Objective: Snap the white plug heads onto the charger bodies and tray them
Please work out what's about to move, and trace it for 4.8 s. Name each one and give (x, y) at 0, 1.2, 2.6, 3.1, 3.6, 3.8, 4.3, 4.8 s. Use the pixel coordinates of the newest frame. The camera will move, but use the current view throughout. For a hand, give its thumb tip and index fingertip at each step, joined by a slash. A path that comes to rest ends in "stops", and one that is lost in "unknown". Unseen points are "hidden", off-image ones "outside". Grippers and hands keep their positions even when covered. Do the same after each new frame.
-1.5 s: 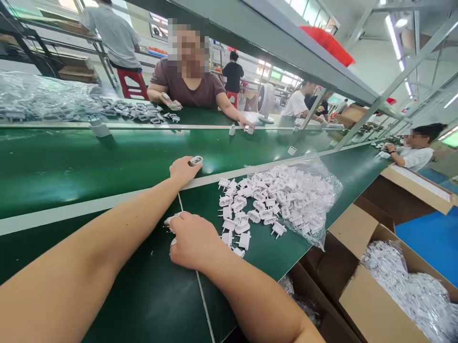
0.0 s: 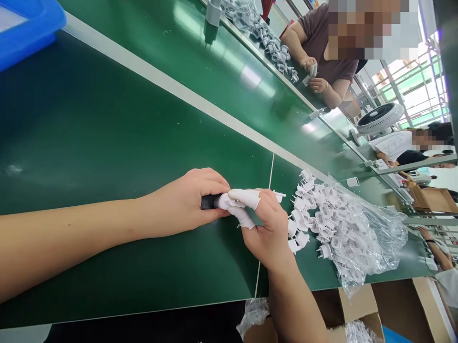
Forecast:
white charger body: (223, 204) (217, 199) hidden hidden hidden hidden outside outside
white two-pin plug head: (228, 201) (225, 193) hidden hidden hidden hidden outside outside
white charger body: hidden hidden (356, 177) (356, 177) (343, 157) (337, 144) (253, 194) (233, 202)
white two-pin plug head: hidden hidden hidden hidden hidden (269, 187) (261, 193) (243, 198)
left hand: (229, 209)/(231, 206) (218, 208)/(226, 190) (286, 138)/(283, 125) (324, 169)/(322, 157) (322, 157)/(326, 143) (294, 132)/(296, 121) (244, 200)/(235, 180) (239, 211)/(241, 208)
right hand: (237, 203)/(222, 197) (234, 204)/(253, 173) (231, 213)/(227, 191) unknown

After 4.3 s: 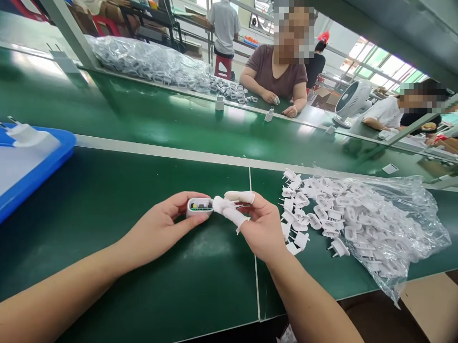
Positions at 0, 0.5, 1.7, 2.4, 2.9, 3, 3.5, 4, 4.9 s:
white charger body: (200, 207) (208, 221) (205, 222) (204, 223) (206, 222) (207, 223) (197, 211) (193, 215) outside
white two-pin plug head: (220, 204) (210, 215) (206, 217) (203, 217) (205, 217) (206, 218) (205, 205) (201, 201) outside
left hand: (212, 216)/(209, 202) (217, 228)/(222, 225) (217, 226)/(220, 225) (216, 227)/(219, 226) (218, 226)/(220, 226) (219, 225)/(220, 225) (215, 215)/(218, 210) (211, 223)/(222, 213) outside
right hand: (221, 208)/(223, 196) (220, 215)/(208, 204) (228, 216)/(212, 222) (225, 216)/(210, 227) (227, 216)/(207, 223) (228, 216)/(211, 224) (216, 217)/(221, 189) (214, 221)/(212, 207) (201, 238)/(195, 228)

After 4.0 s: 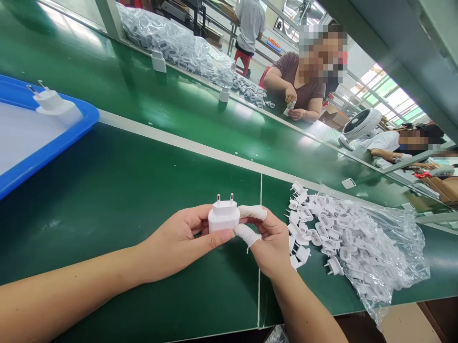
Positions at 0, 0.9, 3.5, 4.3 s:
white charger body: (224, 221) (23, 114) hidden hidden
white two-pin plug head: (225, 206) outside hidden hidden
left hand: (237, 231)/(239, 219) (1, 72)/(37, 116) unknown
right hand: (234, 227)/(235, 213) (221, 242)/(215, 231) (251, 221)/(250, 207) (281, 198)/(270, 188)

